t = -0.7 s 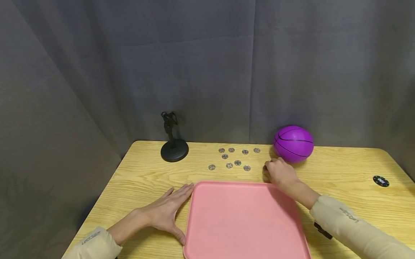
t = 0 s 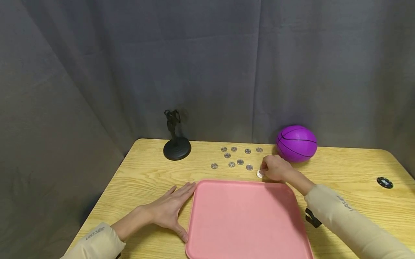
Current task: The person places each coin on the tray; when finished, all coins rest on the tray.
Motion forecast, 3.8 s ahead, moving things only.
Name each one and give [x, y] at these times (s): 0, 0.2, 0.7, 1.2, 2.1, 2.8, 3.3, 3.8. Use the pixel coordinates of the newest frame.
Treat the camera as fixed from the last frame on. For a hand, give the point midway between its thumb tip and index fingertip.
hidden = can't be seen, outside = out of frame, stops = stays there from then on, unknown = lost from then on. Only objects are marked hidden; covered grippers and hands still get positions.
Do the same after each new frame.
silver coin: [260, 173] [247, 179] [214, 194] stops
silver coin: [250, 168] [250, 168] [250, 168] [249, 167] [249, 167] [231, 190] [216, 210] [217, 209]
right hand: [259, 168] [244, 169] [216, 187] [229, 167] [246, 164] [236, 173] [215, 202] [253, 156]

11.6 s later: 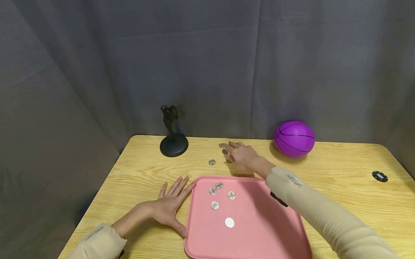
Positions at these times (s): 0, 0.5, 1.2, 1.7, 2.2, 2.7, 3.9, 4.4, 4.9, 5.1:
right hand: [226, 151] [241, 151] [245, 159] [246, 162] [257, 167] [262, 168] unknown

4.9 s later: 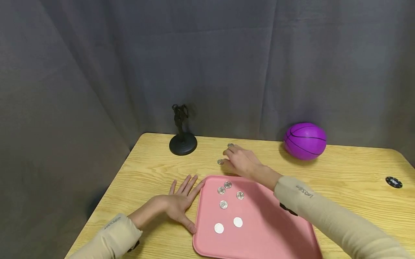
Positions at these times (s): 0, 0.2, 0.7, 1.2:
right hand: [225, 161] [233, 159] [246, 159] [248, 157]

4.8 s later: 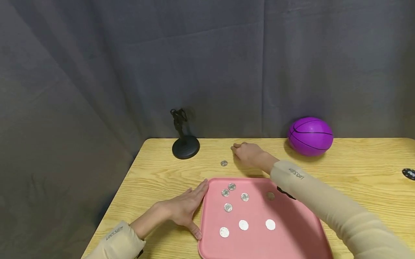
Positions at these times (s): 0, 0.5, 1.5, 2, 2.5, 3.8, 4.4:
silver coin: hidden [248, 149] [261, 166] [290, 191] stops

